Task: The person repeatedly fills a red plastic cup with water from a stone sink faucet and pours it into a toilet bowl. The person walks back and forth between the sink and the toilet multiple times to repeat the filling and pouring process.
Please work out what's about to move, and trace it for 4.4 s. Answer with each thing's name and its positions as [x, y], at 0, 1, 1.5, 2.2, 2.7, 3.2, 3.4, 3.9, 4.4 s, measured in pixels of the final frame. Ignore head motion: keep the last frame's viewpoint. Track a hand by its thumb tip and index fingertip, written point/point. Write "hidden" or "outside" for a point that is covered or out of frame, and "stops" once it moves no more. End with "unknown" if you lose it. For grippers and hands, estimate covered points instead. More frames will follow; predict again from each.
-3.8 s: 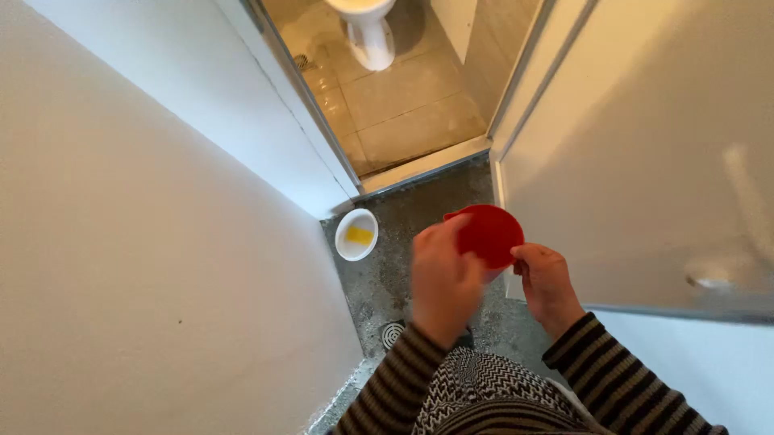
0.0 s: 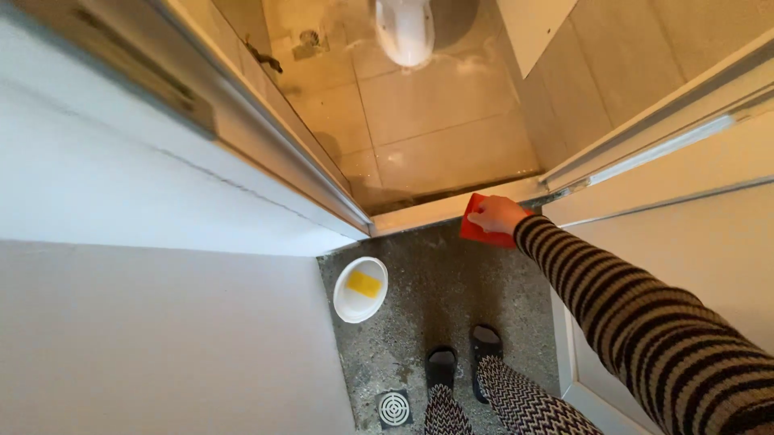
red plastic cup: [486, 222] [531, 384] outside hidden hidden hidden outside outside outside
right hand: [470, 218]/[480, 220] [581, 395]/[582, 424] outside outside unknown

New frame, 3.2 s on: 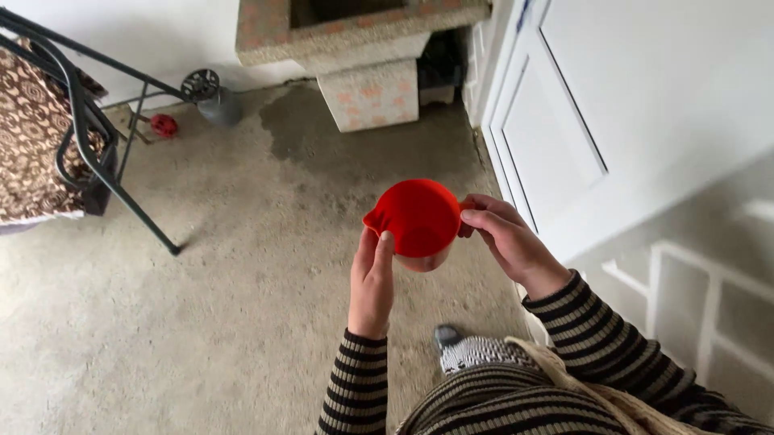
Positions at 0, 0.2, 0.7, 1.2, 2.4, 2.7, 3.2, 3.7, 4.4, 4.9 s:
red plastic cup: [418, 222] [406, 181] [388, 92] [377, 34] outside outside outside stops
left hand: [385, 233]/[387, 209] [375, 197]/[373, 182] [361, 103]/[363, 94] [361, 42]/[359, 32] outside stops
right hand: [467, 214]/[455, 221] [450, 172]/[442, 180] [425, 85]/[419, 90] [411, 31]/[406, 33] outside outside outside outside outside outside

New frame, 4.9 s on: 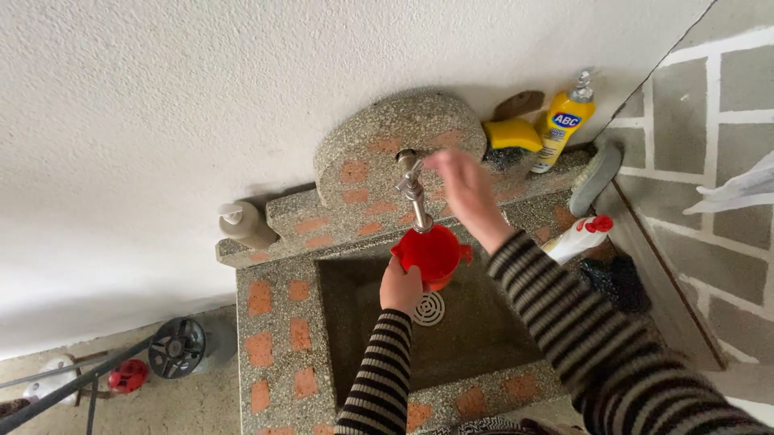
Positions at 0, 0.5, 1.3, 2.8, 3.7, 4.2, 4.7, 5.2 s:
red plastic cup: [431, 256] [439, 255] [447, 256] [452, 264] [457, 263] [460, 265] [467, 277] [369, 358]
metal faucet handle: [410, 175] [410, 175] [410, 175] [410, 175] [424, 170] [422, 169] [435, 163] hidden
left hand: [413, 266]/[406, 254] [420, 263]/[412, 245] [414, 304]/[416, 298] [413, 230]/[410, 238] [436, 174]/[418, 177] [422, 175]/[406, 180] [456, 201]/[429, 199] outside
right hand: [444, 160]/[431, 177] [463, 256]/[466, 261] [471, 261]/[467, 250] [473, 270]/[473, 246] [478, 272]/[474, 244] [484, 271]/[480, 244] [484, 271]/[470, 250] [388, 345]/[365, 323]

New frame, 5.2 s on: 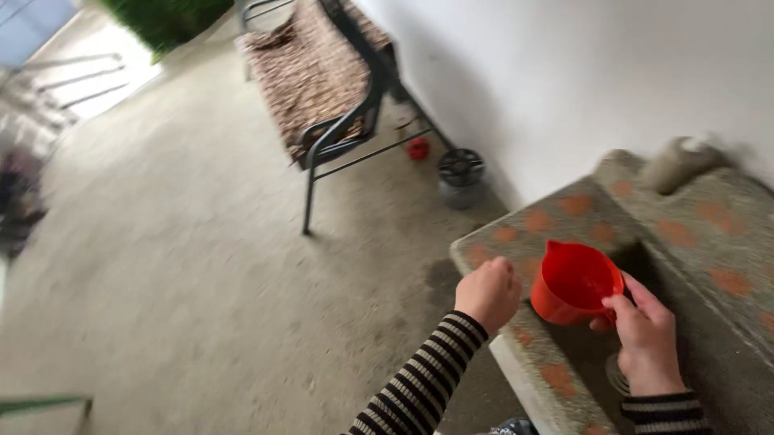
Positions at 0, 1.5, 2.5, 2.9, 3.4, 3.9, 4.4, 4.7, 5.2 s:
red plastic cup: [576, 284] outside outside outside outside outside outside outside outside
left hand: [514, 272]/[504, 275] outside outside outside outside outside outside outside outside
right hand: [607, 296]/[608, 270] [50, 403]/[29, 405] outside outside outside outside outside outside outside

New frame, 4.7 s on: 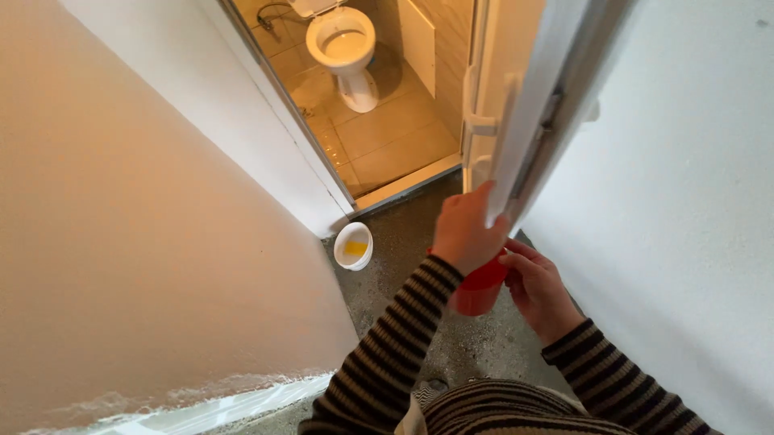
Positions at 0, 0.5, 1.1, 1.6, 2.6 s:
red plastic cup: [479, 283] [474, 193] [440, 128] [395, 74] [380, 71]
white door: [520, 133] [559, 125] stops
left hand: [501, 218]/[488, 184] [442, 170]/[431, 161] [416, 124]/[408, 108] [379, 82]/[366, 65] [379, 159]/[374, 156]
right hand: [505, 257]/[497, 239] [508, 171]/[499, 157] [468, 118]/[466, 104] [422, 66]/[419, 55] [395, 45]/[391, 40]

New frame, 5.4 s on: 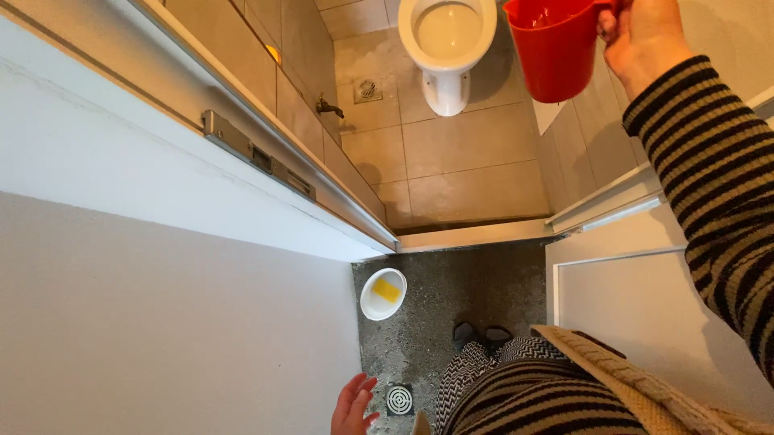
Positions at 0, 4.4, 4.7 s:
red plastic cup: [555, 43] [433, 106] [456, 103]
left hand: [363, 392]/[363, 377] [425, 410]/[422, 399] [424, 399]/[423, 390]
right hand: outside [420, 137]/[415, 129] [445, 136]/[441, 127]

